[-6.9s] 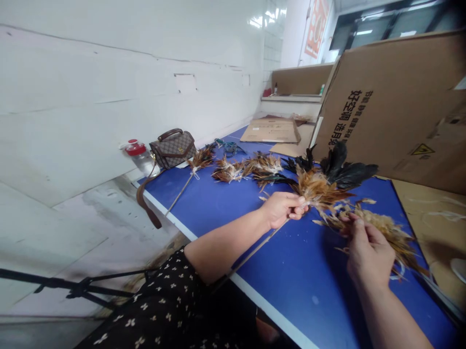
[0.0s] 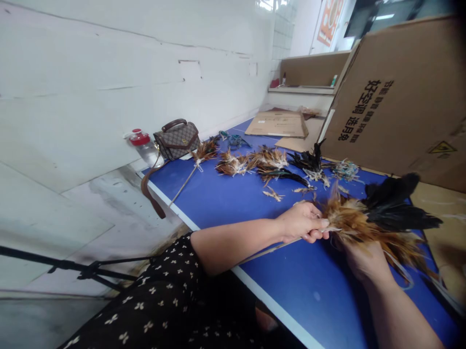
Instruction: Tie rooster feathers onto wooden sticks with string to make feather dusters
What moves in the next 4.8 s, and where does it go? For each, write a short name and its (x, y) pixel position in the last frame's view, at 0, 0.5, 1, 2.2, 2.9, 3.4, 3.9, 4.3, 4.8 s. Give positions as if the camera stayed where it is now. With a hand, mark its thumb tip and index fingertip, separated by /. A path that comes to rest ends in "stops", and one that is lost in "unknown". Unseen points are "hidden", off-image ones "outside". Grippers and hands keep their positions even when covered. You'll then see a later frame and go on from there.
feather duster with brown and black feathers on a wooden stick: (344, 219) (344, 222) (334, 208) (336, 206) (364, 256) (344, 299) (318, 197) (327, 215) (296, 181)
white binding string: (332, 230) hidden hidden (328, 219) (322, 257) (316, 292) (315, 219) (322, 233) (321, 235)
left hand: (340, 225)/(322, 224) (334, 226)/(324, 230) (332, 214)/(312, 212) (330, 213)/(312, 210) (358, 264)/(328, 247) (314, 277)/(311, 273) (311, 204)/(297, 207) (318, 222)/(298, 217) (288, 194)/(276, 196)

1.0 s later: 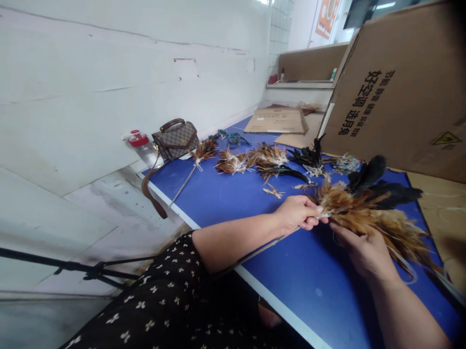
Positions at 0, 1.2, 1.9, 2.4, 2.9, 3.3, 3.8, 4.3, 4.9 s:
feather duster with brown and black feathers on a wooden stick: (336, 204) (337, 201) (366, 251) (347, 295) (319, 192) (327, 211) (296, 177) (277, 162) (293, 188)
white binding string: hidden (329, 215) (324, 253) (318, 289) (316, 215) (323, 229) (323, 231) (297, 228) (297, 208)
left hand: (333, 210)/(313, 209) (331, 208)/(313, 207) (360, 260)/(329, 243) (316, 273)/(313, 270) (311, 200)/(297, 203) (318, 218)/(299, 214) (288, 191)/(276, 193) (272, 172)/(260, 180) (285, 198)/(271, 202)

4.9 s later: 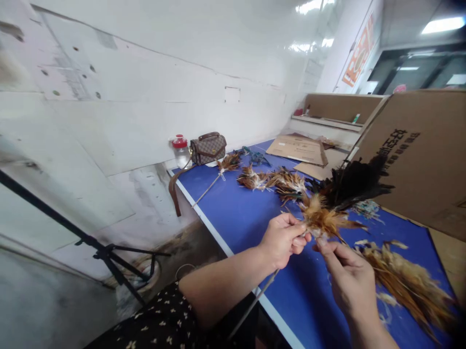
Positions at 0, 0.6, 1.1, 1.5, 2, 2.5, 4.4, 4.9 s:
feather duster with brown and black feathers on a wooden stick: (320, 218) (344, 245) (359, 330) (325, 293) (314, 205) (322, 209) hidden hidden
white binding string: (319, 238) (335, 261) (327, 269) (320, 276) (331, 257) (338, 261) hidden hidden
left hand: (313, 226)/(295, 226) (337, 254)/(317, 248) (344, 319)/(326, 307) (307, 282)/(303, 279) (303, 213)/(295, 216) (317, 214)/(303, 218) (269, 189)/(268, 188) (261, 187)/(262, 188)
right hand: (317, 244)/(318, 254) (333, 263)/(338, 283) unknown

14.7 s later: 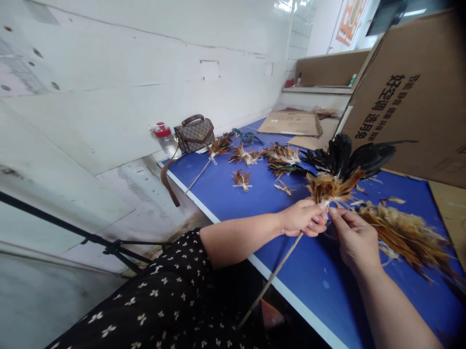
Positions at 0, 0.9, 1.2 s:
feather duster with brown and black feathers on a wooden stick: (332, 190) (320, 181) (317, 181)
left hand: (335, 203)/(324, 215) (331, 191)/(318, 205) (330, 187)/(318, 204)
right hand: (329, 208)/(327, 211) (333, 214)/(335, 214) (336, 211)/(341, 207)

